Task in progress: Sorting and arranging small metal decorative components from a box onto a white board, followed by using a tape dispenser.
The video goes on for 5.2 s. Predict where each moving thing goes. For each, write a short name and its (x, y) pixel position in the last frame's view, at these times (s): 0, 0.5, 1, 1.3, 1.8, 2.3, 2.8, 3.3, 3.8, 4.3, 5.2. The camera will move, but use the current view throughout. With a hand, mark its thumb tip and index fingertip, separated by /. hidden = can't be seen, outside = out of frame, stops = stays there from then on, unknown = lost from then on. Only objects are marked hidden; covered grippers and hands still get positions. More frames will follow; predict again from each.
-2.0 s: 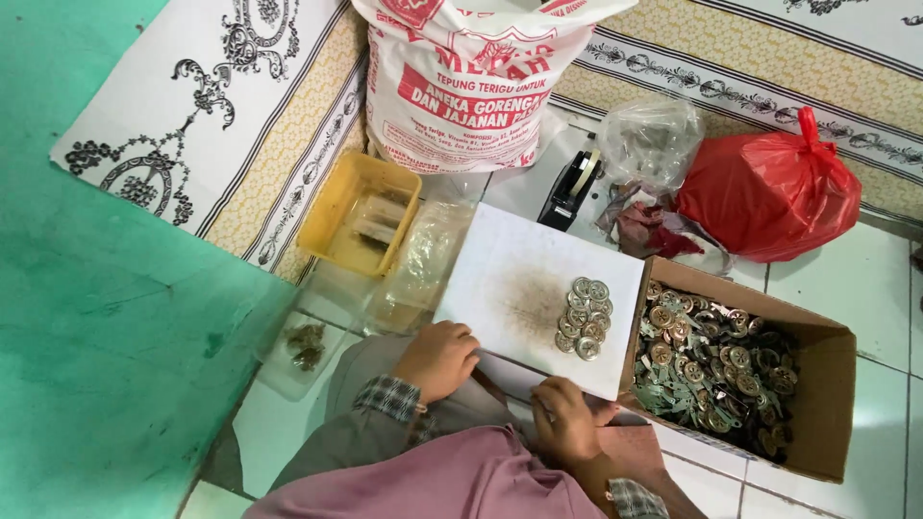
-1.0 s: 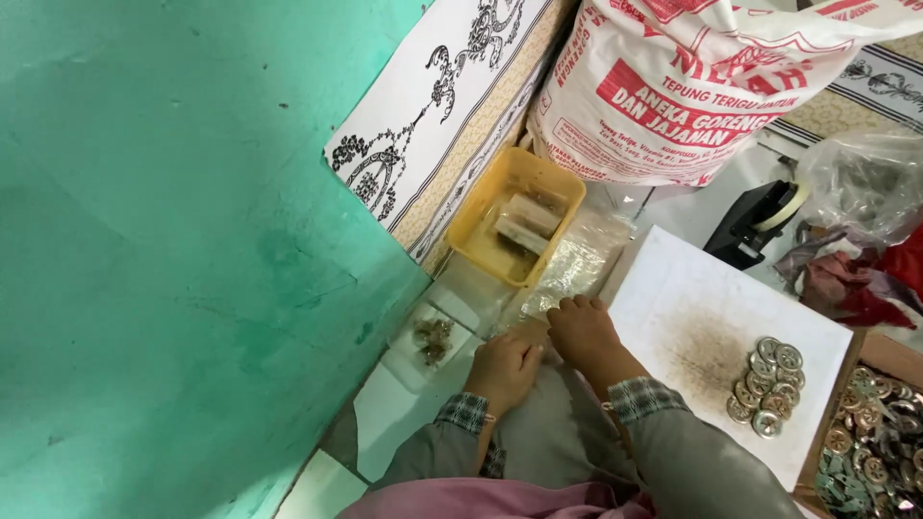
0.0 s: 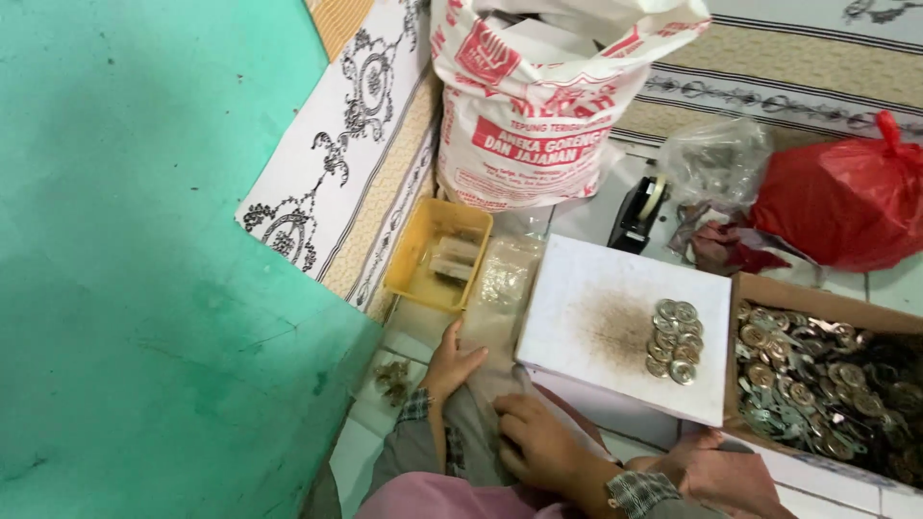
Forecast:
small clear plastic bag: (490, 368) (616, 468) (703, 484) (711, 475) (756, 473) (731, 495) (684, 467) (665, 454) (661, 450) (673, 465) (689, 447)
left hand: (481, 352)/(459, 323) (584, 460)/(594, 443) (685, 494)/(683, 483) (673, 457)/(666, 453) (728, 472)/(739, 444) (735, 500)/(739, 493) (653, 466)/(667, 468) (632, 466)/(648, 460) (634, 459)/(647, 450) (657, 468)/(666, 455) (672, 465)/(696, 453)
right hand: (503, 441)/(502, 430) (634, 491)/(662, 452) (731, 496)/(735, 491) (768, 484)/(772, 470) (802, 490)/(814, 479) (723, 512)/(728, 493) (687, 491)/(697, 470) (676, 391)/(691, 379) (670, 395)/(678, 386) (701, 469)/(693, 459) (703, 482)/(687, 459)

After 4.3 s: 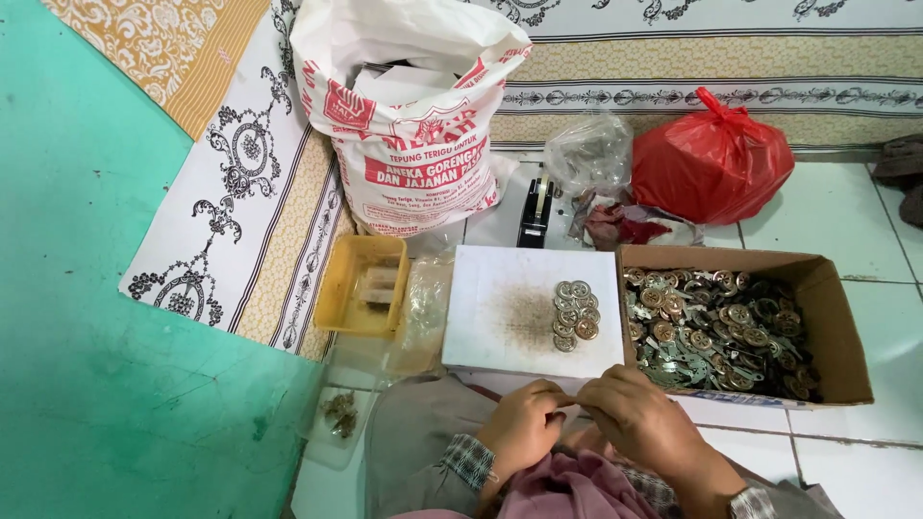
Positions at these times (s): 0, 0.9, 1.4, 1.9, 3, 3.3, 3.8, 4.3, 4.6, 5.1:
small clear plastic bag: (568, 411) (571, 390) (571, 415) (588, 414) (577, 323) (560, 317) (573, 326) (561, 336) (560, 352) (568, 343)
round metal ornament: (564, 342) (564, 342) (564, 342) (564, 342) (564, 342) (564, 342) (578, 323) (589, 308) (565, 331) hidden
left hand: (559, 418)/(566, 404) (558, 410)/(575, 394) (548, 408)/(570, 391) (562, 423)/(579, 407) (558, 315)/(577, 300) (536, 307)/(557, 291) (539, 333)/(561, 315) (528, 335)/(548, 319) (534, 338)/(553, 322) (530, 343)/(546, 335)
right hand: (588, 408)/(579, 401) (591, 419)/(573, 401) (580, 439)/(590, 432) (594, 339)/(596, 316) (596, 308)/(586, 308) (604, 286)/(595, 282) (587, 342)/(593, 329) (602, 319)/(603, 306) (584, 338)/(574, 325) (595, 315)/(592, 305)

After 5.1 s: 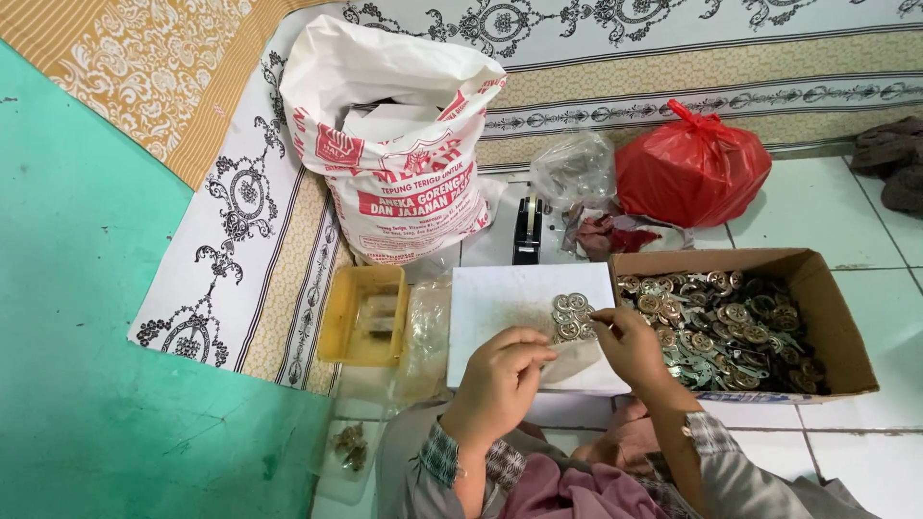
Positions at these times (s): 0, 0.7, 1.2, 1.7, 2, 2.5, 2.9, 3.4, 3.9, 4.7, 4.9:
small clear plastic bag: (573, 360) (556, 362) (566, 380) (575, 375) (574, 360) (573, 361) (568, 358) (563, 351) (573, 346) (542, 366) (542, 366)
round metal ornament: (586, 330) (595, 334) (623, 328) hidden hidden hidden hidden hidden hidden hidden hidden
round metal ornament: (578, 301) (578, 301) (578, 301) (578, 301) (578, 301) (585, 293) (588, 293) (580, 322) hidden hidden hidden
left hand: (535, 363)/(551, 354) (527, 369)/(536, 350) (539, 377)/(558, 357) (540, 376)/(561, 355) (544, 362)/(562, 342) (543, 368)/(560, 337) (536, 362)/(555, 332) (541, 348)/(556, 322) (548, 342)/(573, 312) (520, 358)/(532, 335) (522, 361)/(536, 333)
right hand: (598, 328)/(594, 319) (591, 342)/(607, 332) (631, 345)/(644, 322) (613, 346)/(610, 334) (611, 324)/(610, 312) (585, 311)/(592, 293) (585, 308)/(594, 294) (581, 336)/(579, 319) (612, 313)/(610, 306) (597, 320)/(595, 309) (590, 317)/(593, 303)

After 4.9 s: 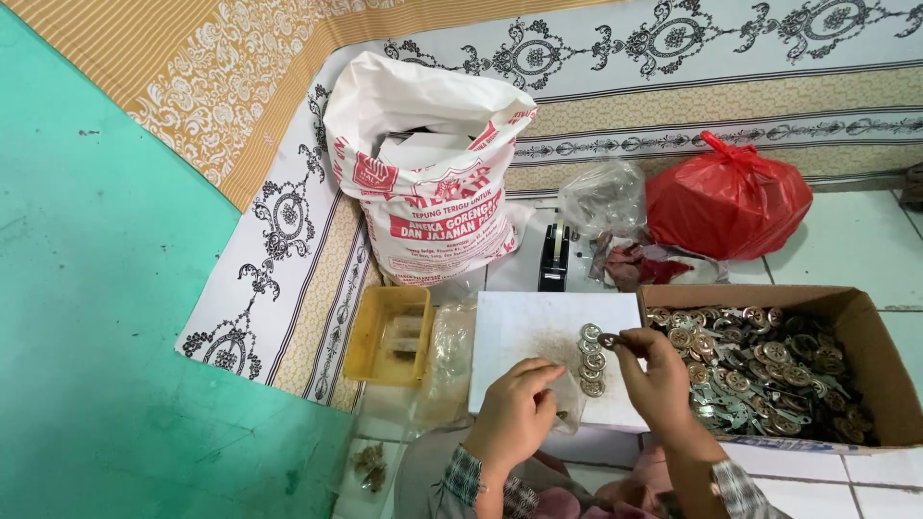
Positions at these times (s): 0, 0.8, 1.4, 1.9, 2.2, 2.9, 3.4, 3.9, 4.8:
small clear plastic bag: (567, 404) (575, 395) (550, 406) (551, 394) (565, 407) (564, 395) (556, 404) (557, 397) (559, 404)
round metal ornament: (590, 333) (590, 333) (591, 341) (587, 331) (563, 375) hidden hidden hidden hidden
left hand: (546, 397)/(561, 369) (546, 389)/(567, 363) (523, 408)/(544, 380) (529, 393)/(548, 367) (546, 387)/(562, 369) (536, 396)/(557, 371) (529, 402)/(551, 376) (529, 399)/(549, 373) (529, 403)/(555, 379)
right hand: (618, 354)/(622, 339) (622, 372)/(621, 364) (588, 348)/(604, 336) (600, 343)/(602, 330) (576, 385)/(564, 370) (598, 352)/(607, 350) (591, 356)/(608, 349) (588, 342)/(594, 330) (606, 368)/(603, 360)

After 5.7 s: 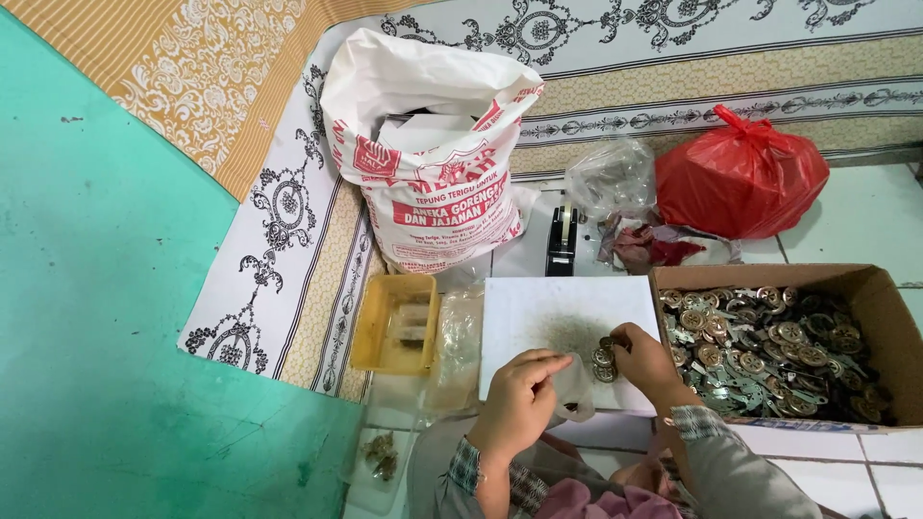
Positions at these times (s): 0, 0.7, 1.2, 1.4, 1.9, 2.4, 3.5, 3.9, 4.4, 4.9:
small clear plastic bag: (573, 389) (595, 385) (599, 373) (587, 371) (582, 374) (576, 373) (583, 380) (590, 377) (596, 377) (603, 395)
round metal ornament: (601, 359) (601, 359) (610, 348) (611, 347) (610, 333) (569, 385) hidden hidden hidden hidden
left hand: (548, 384)/(569, 359) (574, 375)/(597, 352) (569, 372)/(590, 346) (560, 369)/(580, 342) (558, 368)/(578, 342) (551, 368)/(568, 344) (559, 382)/(579, 357) (565, 374)/(589, 346) (570, 383)/(593, 349) (590, 435)/(591, 369)
right hand: (615, 350)/(615, 336) (637, 342)/(632, 329) (615, 356)/(622, 343) (611, 354)/(620, 341) (621, 343)/(622, 326) (613, 348)/(614, 333) (610, 373)/(621, 362) (629, 371)/(626, 358) (616, 403)/(617, 388) (628, 412)/(616, 400)

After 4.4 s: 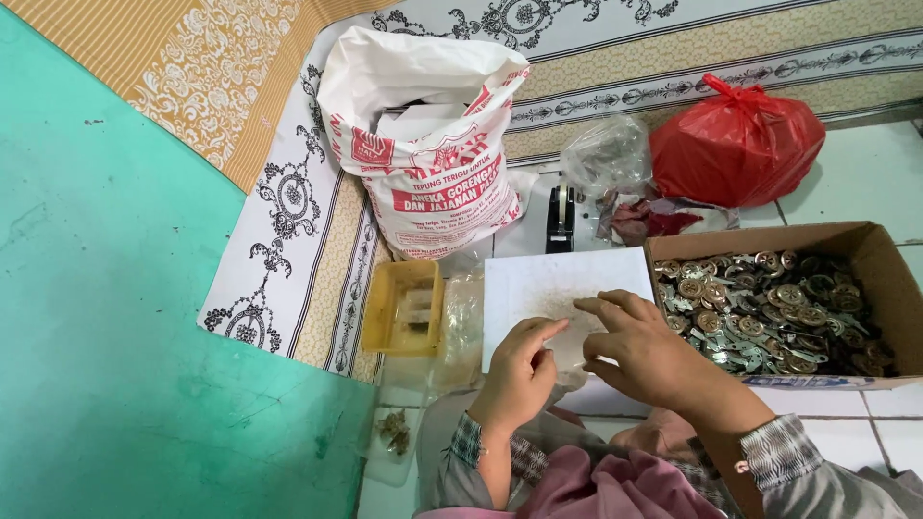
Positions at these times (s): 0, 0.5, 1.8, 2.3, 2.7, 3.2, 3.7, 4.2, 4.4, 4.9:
small clear plastic bag: (571, 350) (581, 370) (610, 358) (616, 359) (628, 331) (613, 322) (614, 331) (608, 334) stops
left hand: (547, 357)/(566, 323) (574, 410)/(575, 348) (606, 409)/(610, 400) (610, 383)/(613, 375) (601, 332)/(602, 333) (589, 310)/(595, 309) (592, 332)/(601, 318) (605, 333)/(602, 299) stops
right hand: (593, 376)/(593, 360) (601, 382)/(589, 370) (646, 337)/(634, 327) (647, 350)/(636, 333) (650, 328)/(650, 320) (644, 323)/(636, 314) (638, 344)/(636, 328) (608, 330)/(608, 302) (608, 331)/(608, 299) (610, 343)/(612, 309)

